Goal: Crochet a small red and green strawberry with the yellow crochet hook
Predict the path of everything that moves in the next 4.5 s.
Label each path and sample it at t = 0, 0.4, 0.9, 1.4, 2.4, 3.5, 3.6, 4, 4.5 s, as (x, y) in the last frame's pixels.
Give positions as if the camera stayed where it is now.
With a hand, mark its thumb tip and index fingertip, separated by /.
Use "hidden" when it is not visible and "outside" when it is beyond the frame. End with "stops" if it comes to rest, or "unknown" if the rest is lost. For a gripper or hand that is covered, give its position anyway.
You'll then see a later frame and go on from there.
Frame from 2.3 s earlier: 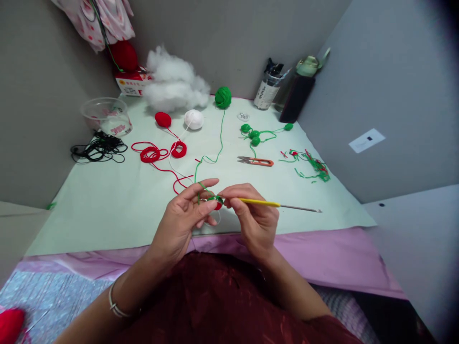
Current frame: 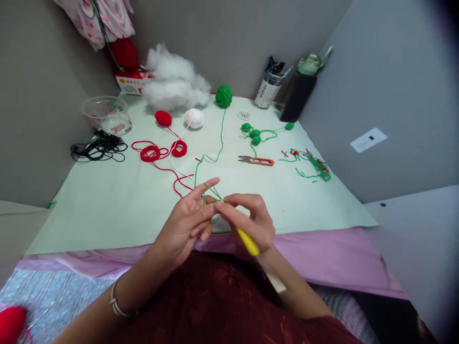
yellow crochet hook: (248, 243) (276, 193) (267, 195) (264, 197) (275, 203) (244, 246) (263, 223) (281, 197) (270, 196)
left hand: (224, 202)/(218, 177) (218, 197)/(214, 175) (223, 201)/(221, 180) (222, 200)/(221, 183) (218, 200)/(218, 188) (223, 201)/(221, 180) (221, 200)/(220, 180) (220, 198)/(218, 180) (226, 203)/(220, 173)
right hand: (229, 212)/(219, 205) (247, 192)/(237, 195) (237, 196)/(226, 196) (239, 194)/(230, 194) (241, 200)/(229, 199) (220, 214)/(214, 207) (231, 209)/(224, 202) (249, 196)/(239, 199) (241, 196)/(232, 196)

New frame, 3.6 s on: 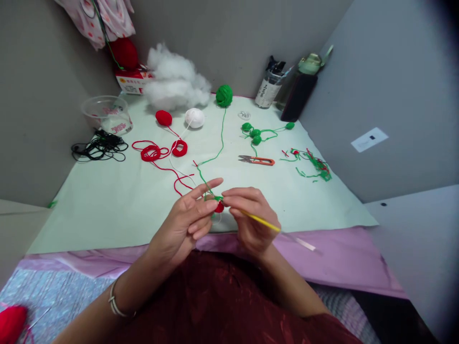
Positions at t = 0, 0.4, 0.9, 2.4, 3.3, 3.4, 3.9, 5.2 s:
yellow crochet hook: (263, 223) (281, 197) (271, 196) (259, 193) (264, 192) (262, 192) (270, 183) (260, 192)
red and green crochet strawberry: (219, 204) (218, 201) (224, 205) (216, 196) (218, 198) (216, 197) (214, 204) (213, 214)
right hand: (231, 209)/(225, 202) (249, 196)/(240, 199) (242, 196)/(232, 196) (231, 189)/(224, 188) (241, 187)/(231, 189) (235, 188)/(225, 188) (251, 183)/(241, 186) (233, 188)/(225, 188)

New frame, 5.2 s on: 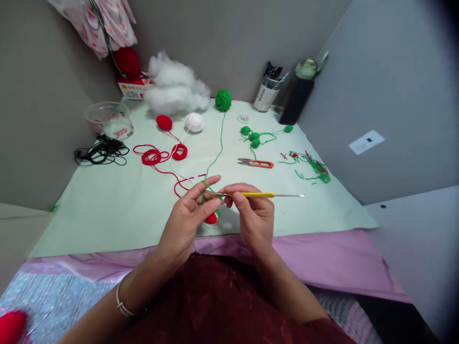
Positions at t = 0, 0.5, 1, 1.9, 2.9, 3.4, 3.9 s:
yellow crochet hook: (257, 195) (267, 190) (258, 191) (277, 208) (250, 241) (254, 243) (269, 219)
red and green crochet strawberry: (212, 217) (205, 217) (213, 220) (216, 201) (218, 198) stops
left hand: (225, 200)/(220, 176) (221, 197)/(216, 175) (226, 200)/(223, 179) (218, 190)/(214, 175) (214, 189)/(212, 175) (211, 192)/(210, 176) (214, 193)/(212, 178)
right hand: (232, 191)/(223, 192) (242, 193)/(232, 192) (238, 187)/(230, 189) (243, 205)/(234, 206) (226, 213)/(223, 208) (228, 214)/(224, 210) (235, 209)/(233, 205)

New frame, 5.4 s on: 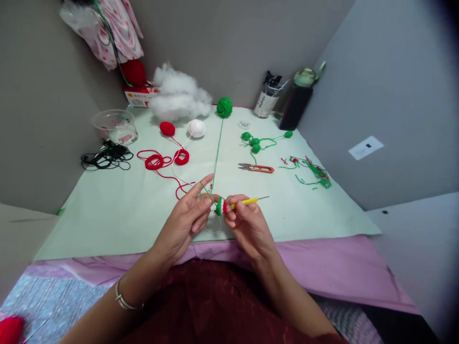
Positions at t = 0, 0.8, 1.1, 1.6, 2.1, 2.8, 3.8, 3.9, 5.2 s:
yellow crochet hook: (246, 203) (249, 205) (260, 203) (267, 196) (263, 204) (159, 235) (147, 233) (140, 232) (181, 205)
red and green crochet strawberry: (222, 206) (226, 206) (225, 209) (225, 211) (232, 211) (162, 215) (147, 212) (142, 211) (167, 197)
orange thread snips: (257, 168) (257, 168) (257, 168) (257, 168) (257, 168) (257, 168) (192, 194) (198, 186) (217, 186)
left hand: (220, 199)/(213, 175) (234, 216)/(206, 169) (230, 210)/(206, 171) (224, 210)/(216, 173) (233, 212)/(231, 197) (166, 202)/(161, 191) (148, 199)/(141, 187) (143, 199)/(136, 187) (173, 188)/(171, 177)
right hand: (236, 200)/(231, 201) (239, 201)/(234, 200) (246, 199)/(239, 201) (257, 193)/(253, 201) (242, 199)/(235, 199) (248, 174)/(236, 161) (184, 190)/(191, 189) (186, 187)/(196, 186) (206, 196)/(197, 169)

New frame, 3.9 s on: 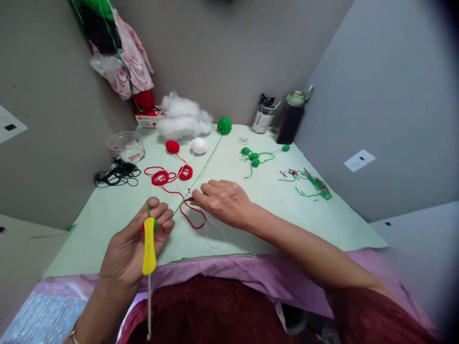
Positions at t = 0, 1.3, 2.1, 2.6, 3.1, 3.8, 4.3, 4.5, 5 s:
yellow crochet hook: (149, 247) (186, 219) (267, 215) (274, 225) (277, 236) (276, 226) (260, 227) (257, 224) (257, 223)
red and green crochet strawberry: (151, 226) (173, 212) (237, 214) (246, 222) (244, 234) (245, 232) (240, 234) stops
orange thread snips: (202, 201) (219, 200) (224, 200) stops
left hand: (153, 215)/(146, 203) (179, 203)/(177, 193) (243, 214)/(233, 193) (211, 196)/(212, 197) (246, 225)/(242, 227) (238, 217)/(238, 220) (227, 218)/(224, 220) (225, 214)/(222, 218) (208, 200)/(209, 202)
right hand: (191, 202)/(200, 201) (209, 211)/(201, 185) (243, 213)/(239, 206) (250, 223)/(255, 221) (247, 233)/(249, 233) (250, 228)/(257, 228) (245, 230)/(251, 231) stops

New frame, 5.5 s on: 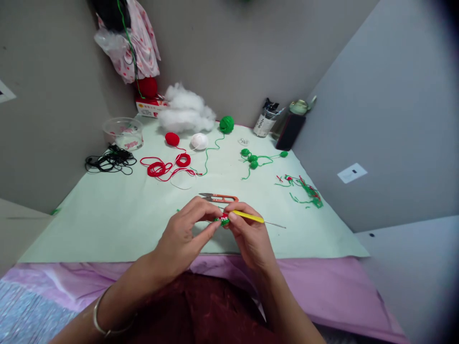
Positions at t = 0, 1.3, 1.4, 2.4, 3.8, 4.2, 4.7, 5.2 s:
yellow crochet hook: (248, 216) (249, 226) (249, 225) (266, 245) (240, 268) (262, 264) (249, 278) (254, 281)
red and green crochet strawberry: (224, 221) (219, 221) (220, 222) (232, 229) (221, 217) (221, 218) (219, 217) (217, 213)
left hand: (220, 221)/(225, 220) (216, 215)/(218, 219) (217, 216)/(219, 220) (173, 191)/(201, 219) (227, 216)/(222, 190) (229, 218)/(225, 198) (225, 217)/(221, 197) (215, 216)/(219, 196)
right hand: (228, 215)/(227, 210) (225, 218)/(220, 217) (225, 218)/(221, 217) (237, 232)/(237, 236) (223, 245)/(219, 237) (233, 247)/(223, 237) (227, 242)/(221, 231) (229, 253)/(220, 237)

